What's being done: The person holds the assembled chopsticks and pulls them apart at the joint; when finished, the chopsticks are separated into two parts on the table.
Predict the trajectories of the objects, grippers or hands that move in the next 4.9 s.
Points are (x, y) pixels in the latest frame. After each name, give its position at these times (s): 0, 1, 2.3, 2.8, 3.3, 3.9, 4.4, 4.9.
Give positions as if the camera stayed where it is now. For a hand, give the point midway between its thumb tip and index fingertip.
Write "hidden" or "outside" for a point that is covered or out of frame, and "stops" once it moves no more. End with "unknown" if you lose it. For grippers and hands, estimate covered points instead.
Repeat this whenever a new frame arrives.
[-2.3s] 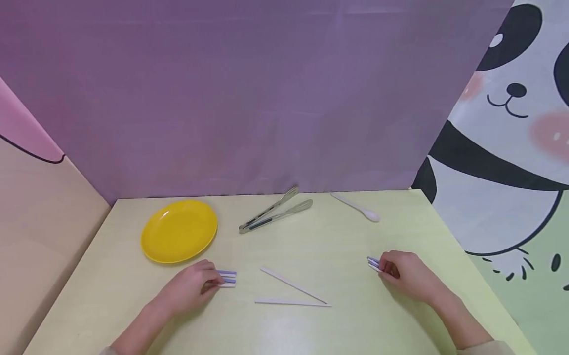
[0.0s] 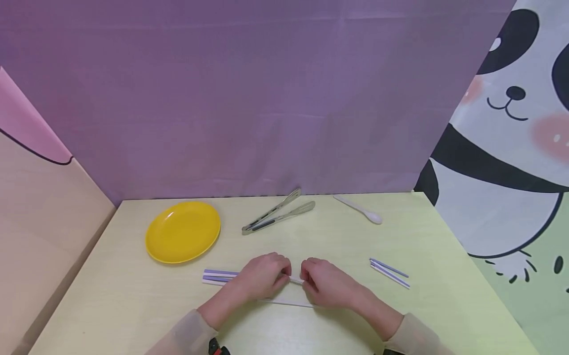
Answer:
pale pink chopstick handle half: (283, 275) (236, 243) (220, 281) (222, 284) (222, 287) stops
pale pink chopstick tip half: (309, 285) (364, 246) (385, 271) (388, 276) (388, 278) stops
left hand: (299, 273) (263, 243) (237, 275) (239, 279) (238, 282) (261, 279) (289, 290) (296, 298)
right hand: (316, 278) (362, 247) (387, 266) (388, 271) (390, 273) (375, 269) (339, 288) (317, 300)

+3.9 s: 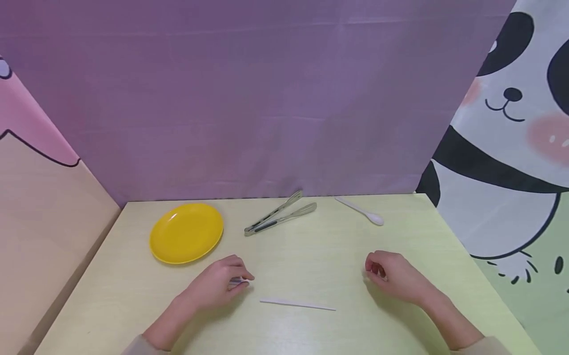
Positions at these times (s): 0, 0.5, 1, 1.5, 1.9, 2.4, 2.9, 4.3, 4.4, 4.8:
pale pink chopstick handle half: (279, 303) (279, 303) (280, 301) (280, 288) (280, 287) (283, 289) (286, 287) (231, 269) (227, 268) (223, 282)
pale pink chopstick tip half: (317, 308) (317, 308) (311, 306) (311, 293) (312, 289) (315, 289) (319, 288) (361, 256) (364, 254) (379, 258)
left hand: (262, 279) (291, 290) (297, 297) (296, 286) (298, 286) (300, 287) (303, 283) unknown
right hand: (376, 270) (340, 288) (317, 300) (314, 290) (317, 290) (323, 290) (326, 289) unknown

